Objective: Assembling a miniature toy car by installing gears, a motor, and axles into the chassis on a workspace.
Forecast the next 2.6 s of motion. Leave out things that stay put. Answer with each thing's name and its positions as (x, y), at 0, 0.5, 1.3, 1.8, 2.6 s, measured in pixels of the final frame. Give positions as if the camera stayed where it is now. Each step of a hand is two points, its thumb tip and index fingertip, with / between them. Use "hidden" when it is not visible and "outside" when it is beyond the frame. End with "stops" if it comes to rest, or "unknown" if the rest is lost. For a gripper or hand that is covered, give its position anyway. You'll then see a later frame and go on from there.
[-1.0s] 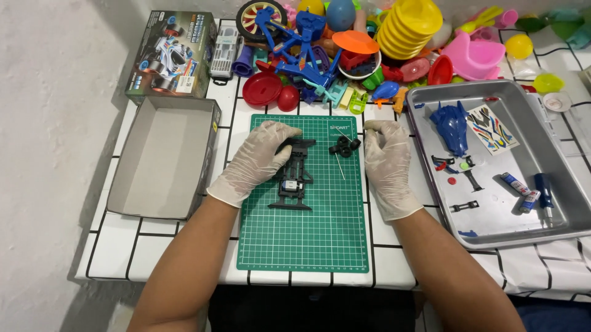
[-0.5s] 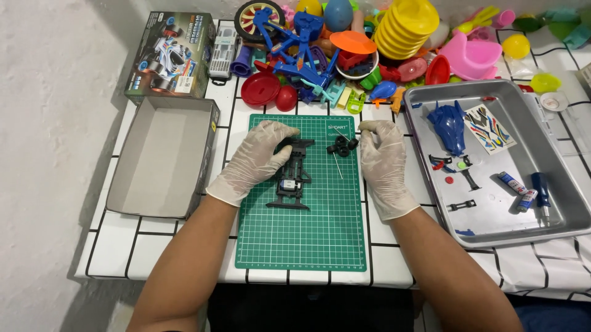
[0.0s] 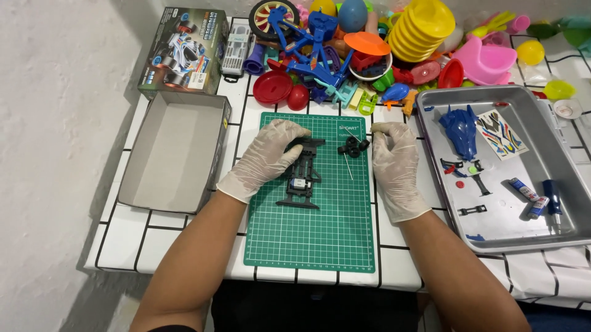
left hand: (301, 146)/(309, 134) (302, 147)/(308, 135) (300, 159)/(302, 135) (301, 152)/(298, 136) (305, 154)/(304, 135)
right hand: (378, 134)/(373, 129) (378, 134)/(374, 129) (375, 133)/(370, 125) (340, 153)/(336, 145) (324, 178)/(311, 173)

